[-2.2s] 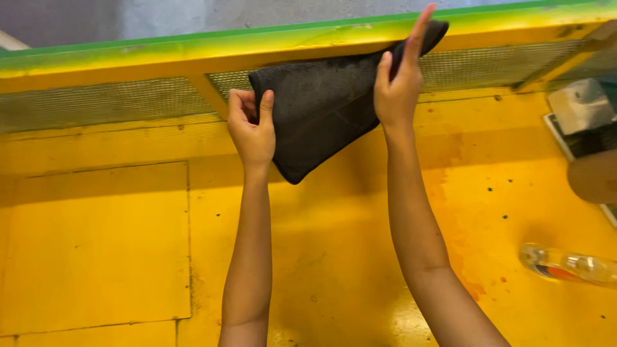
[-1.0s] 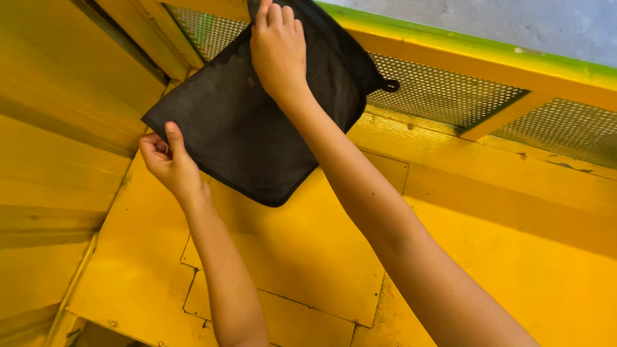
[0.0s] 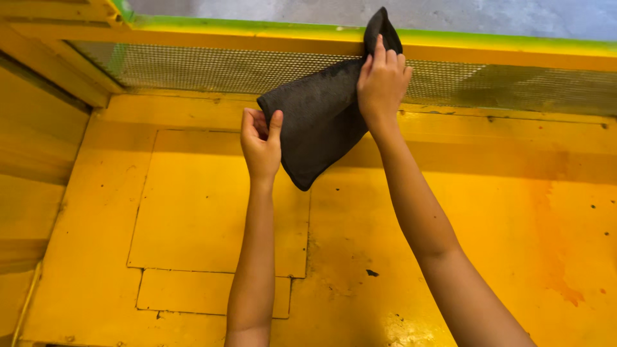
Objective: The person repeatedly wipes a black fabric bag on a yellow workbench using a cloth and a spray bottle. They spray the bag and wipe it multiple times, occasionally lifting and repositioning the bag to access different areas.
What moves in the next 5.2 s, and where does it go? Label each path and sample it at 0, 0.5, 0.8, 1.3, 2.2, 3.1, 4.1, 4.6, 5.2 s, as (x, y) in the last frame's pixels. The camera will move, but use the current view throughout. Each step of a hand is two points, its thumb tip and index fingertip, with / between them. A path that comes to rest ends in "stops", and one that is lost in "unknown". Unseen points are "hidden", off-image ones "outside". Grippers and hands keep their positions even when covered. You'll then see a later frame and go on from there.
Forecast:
black cloth: (320, 116) (470, 245) (411, 278) (401, 268) (404, 174) (338, 234) (322, 187) (349, 247) (389, 289)
left hand: (280, 110)/(267, 122) (401, 220)/(390, 224) (371, 232)/(359, 217) (386, 249)/(377, 221) (397, 140)/(383, 114) (328, 213)/(301, 193) (312, 158)/(291, 130) (341, 216)/(323, 188) (393, 249)/(373, 224)
right hand: (369, 57)/(381, 36) (573, 247)/outside (455, 259)/(486, 237) (404, 251)/(421, 225) (402, 153)/(420, 117) (333, 220)/(339, 180) (313, 167)/(323, 130) (346, 224)/(360, 190) (393, 266)/(409, 234)

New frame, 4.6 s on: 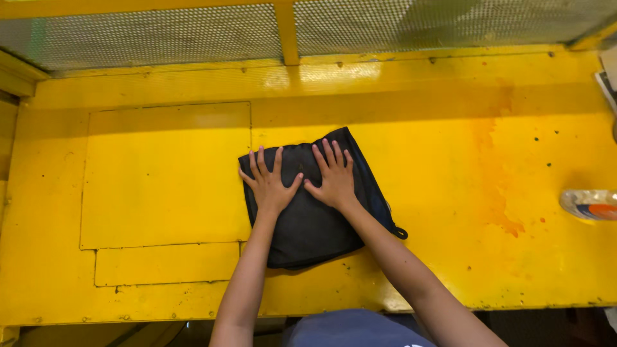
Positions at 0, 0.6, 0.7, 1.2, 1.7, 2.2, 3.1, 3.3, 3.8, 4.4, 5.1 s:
black cloth: (310, 204) (352, 238) (360, 244) (398, 266) (396, 260) (384, 268) (395, 266) stops
clear spray bottle with white and red trigger: (596, 204) (596, 204) (596, 204) (596, 204) (596, 204) (601, 192) (469, 298) (464, 293) (455, 288) (508, 269) (607, 272)
left hand: (301, 175)/(280, 149) (354, 201)/(331, 178) (362, 206)/(341, 183) (392, 244)/(375, 221) (406, 251)/(382, 224) (443, 247)/(429, 219) (380, 242)/(362, 222) (381, 241)/(363, 221) (383, 240)/(364, 220) (381, 241)/(363, 220) (382, 271)/(363, 244)
right hand: (306, 182)/(315, 146) (355, 217)/(367, 184) (364, 223)/(377, 190) (400, 255)/(414, 224) (440, 247)/(460, 225) (579, 174)/outside (433, 253)/(437, 231) (430, 238)/(439, 223) (429, 241)/(442, 233) (518, 237)/(537, 216) outside

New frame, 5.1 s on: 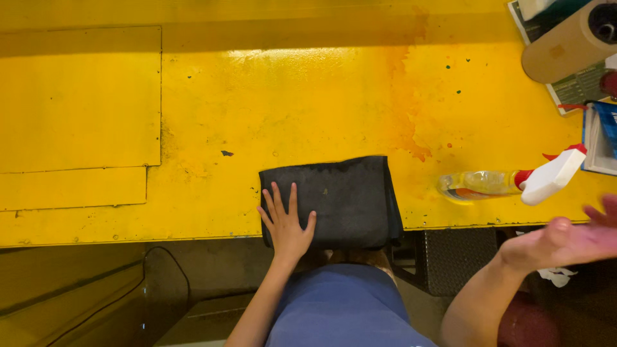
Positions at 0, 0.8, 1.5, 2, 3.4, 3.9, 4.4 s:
black cloth: (328, 204) (329, 204) (321, 155) (317, 142) (297, 76) (299, 100) (311, 152)
left hand: (313, 213)/(293, 185) (312, 186)/(294, 159) (302, 134)/(284, 109) (298, 117)/(281, 91) (278, 42)/(272, 15) (281, 65)/(274, 43) (291, 122)/(283, 104)
right hand: (556, 206)/(610, 203) (319, 196)/(331, 166) (314, 139)/(323, 105) (305, 111)/(317, 76) (280, 43)/(290, 3) (283, 68)/(291, 29) (301, 129)/(306, 93)

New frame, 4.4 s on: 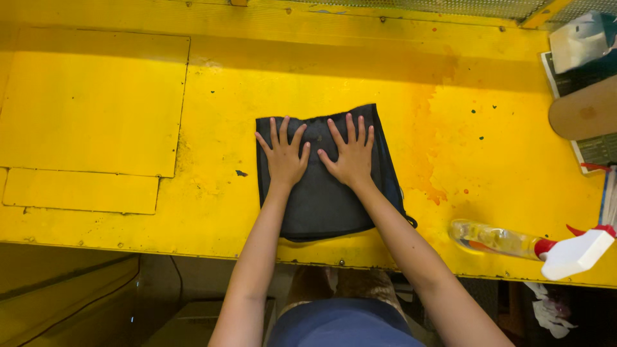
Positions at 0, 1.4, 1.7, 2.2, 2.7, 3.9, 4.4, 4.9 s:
black cloth: (326, 175) (333, 238) (335, 209) (339, 164) (343, 117) (339, 166) (332, 227) (322, 234)
left hand: (309, 143)/(304, 124) (328, 212)/(321, 185) (331, 179)/(324, 153) (335, 135)/(329, 108) (340, 88)/(333, 55) (338, 139)/(331, 106) (327, 197)/(323, 171) (303, 235)/(293, 210)
right hand: (318, 151)/(328, 117) (335, 210)/(352, 182) (338, 178)/(355, 150) (340, 132)/(359, 101) (340, 81)/(360, 44) (340, 137)/(359, 105) (335, 207)/(353, 173) (324, 241)/(341, 205)

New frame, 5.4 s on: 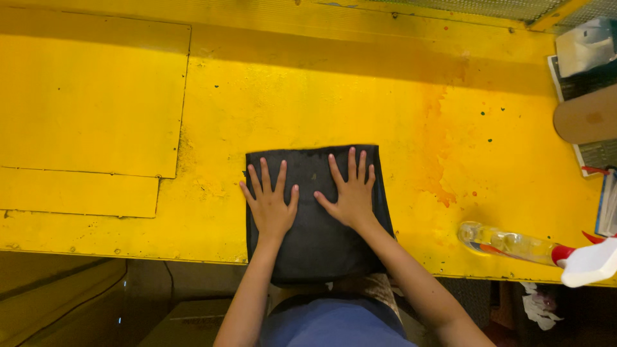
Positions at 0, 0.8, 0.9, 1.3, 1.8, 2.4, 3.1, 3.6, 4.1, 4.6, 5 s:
black cloth: (316, 214) (297, 119) (295, 111) (286, 85) (288, 97) (310, 158) (331, 230) (332, 237) (335, 234) (338, 213) (340, 175)
left hand: (296, 186)/(283, 162) (274, 83)/(256, 57) (273, 73)/(255, 46) (267, 41)/(247, 9) (277, 61)/(248, 26) (300, 128)/(271, 98) (322, 208)/(299, 177) (327, 229)/(310, 197) (331, 217)/(315, 186) (335, 185)/(321, 154) (339, 146)/(324, 114)
right hand: (317, 194)/(331, 156) (292, 96)/(305, 52) (290, 88)/(304, 44) (281, 63)/(296, 17) (287, 75)/(300, 33) (312, 140)/(324, 104) (337, 219)/(352, 186) (344, 234)/(358, 205) (345, 219)/(360, 190) (349, 187)/(363, 158) (351, 146)/(367, 117)

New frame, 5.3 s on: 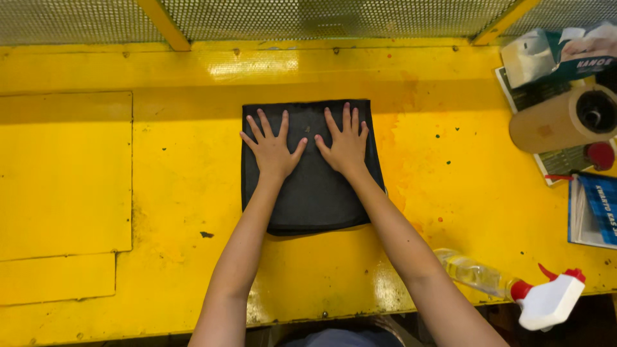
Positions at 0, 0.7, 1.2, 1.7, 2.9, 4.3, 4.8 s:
black cloth: (310, 167) (306, 126) (312, 174) (322, 234) (319, 278) stops
clear spray bottle with white and red trigger: (492, 280) (492, 280) (492, 280) (492, 280) (492, 280) (427, 333) (425, 331)
left hand: (306, 139)/(285, 109) (306, 105)/(281, 61) (307, 157)/(288, 117) (313, 220)/(296, 182) (303, 258)/(297, 235) stops
right hand: (314, 135)/(325, 103) (308, 94)/(321, 59) (316, 154)/(328, 120) (323, 221)/(335, 190) (482, 275)/(549, 300) (422, 273)/(427, 246) (424, 272)/(435, 248)

